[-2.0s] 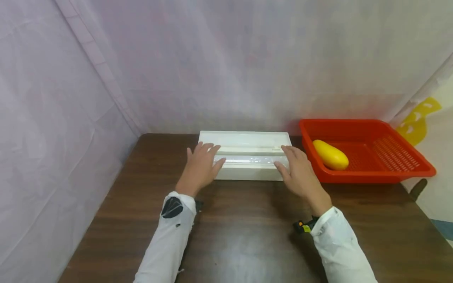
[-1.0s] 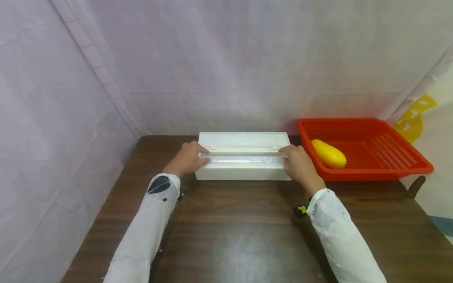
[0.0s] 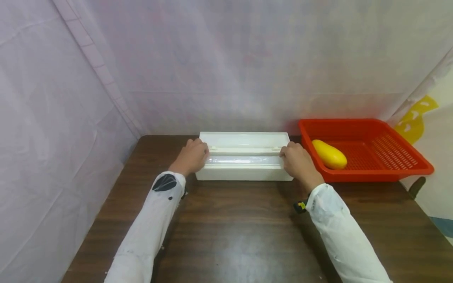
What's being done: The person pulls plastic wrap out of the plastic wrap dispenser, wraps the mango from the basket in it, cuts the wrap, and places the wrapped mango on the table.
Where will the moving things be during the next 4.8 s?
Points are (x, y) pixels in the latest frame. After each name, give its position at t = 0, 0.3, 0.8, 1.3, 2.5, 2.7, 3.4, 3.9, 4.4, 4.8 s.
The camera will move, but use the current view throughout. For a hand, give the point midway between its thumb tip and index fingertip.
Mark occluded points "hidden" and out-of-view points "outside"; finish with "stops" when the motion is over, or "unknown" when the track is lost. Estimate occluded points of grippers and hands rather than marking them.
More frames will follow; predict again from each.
clear plastic wrap: (245, 160) (245, 159) (245, 159) (245, 160) (245, 159) (245, 159) (246, 158) (247, 155) (247, 148) (248, 144)
left hand: (206, 155) (209, 153) (207, 155) (206, 153) (203, 153) (205, 150) (210, 154) (208, 147) (206, 137) (206, 130)
right hand: (278, 157) (279, 156) (280, 155) (280, 153) (280, 152) (280, 151) (279, 152) (281, 146) (285, 138) (287, 131)

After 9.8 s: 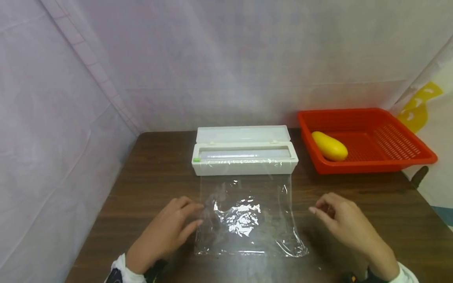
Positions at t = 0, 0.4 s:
left hand: (201, 215) (203, 182)
right hand: (310, 210) (337, 142)

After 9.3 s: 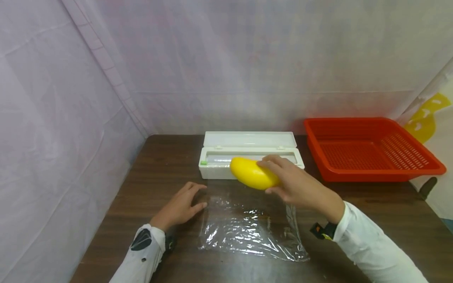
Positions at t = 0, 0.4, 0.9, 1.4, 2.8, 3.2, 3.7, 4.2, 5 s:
yellow mango: (255, 174) (252, 180) (250, 186) (250, 194) (247, 206) (247, 207) (247, 208) (248, 207) (252, 206)
right hand: (259, 177) (257, 183) (254, 189) (253, 195) (250, 207) (251, 207) (252, 207) (251, 207) (284, 230)

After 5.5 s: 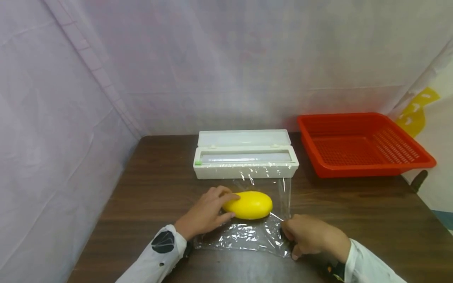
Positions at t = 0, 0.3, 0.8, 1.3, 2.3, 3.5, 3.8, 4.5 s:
clear plastic wrap: (248, 224) (248, 224) (245, 224) (239, 224) (239, 224) (239, 225) (239, 224) (235, 223)
left hand: (235, 206) (236, 206) (236, 206) (236, 207) (236, 207) (236, 208) (235, 206) (198, 243)
right hand: (290, 248) (291, 247) (272, 227) (253, 206) (249, 208) (243, 200) stops

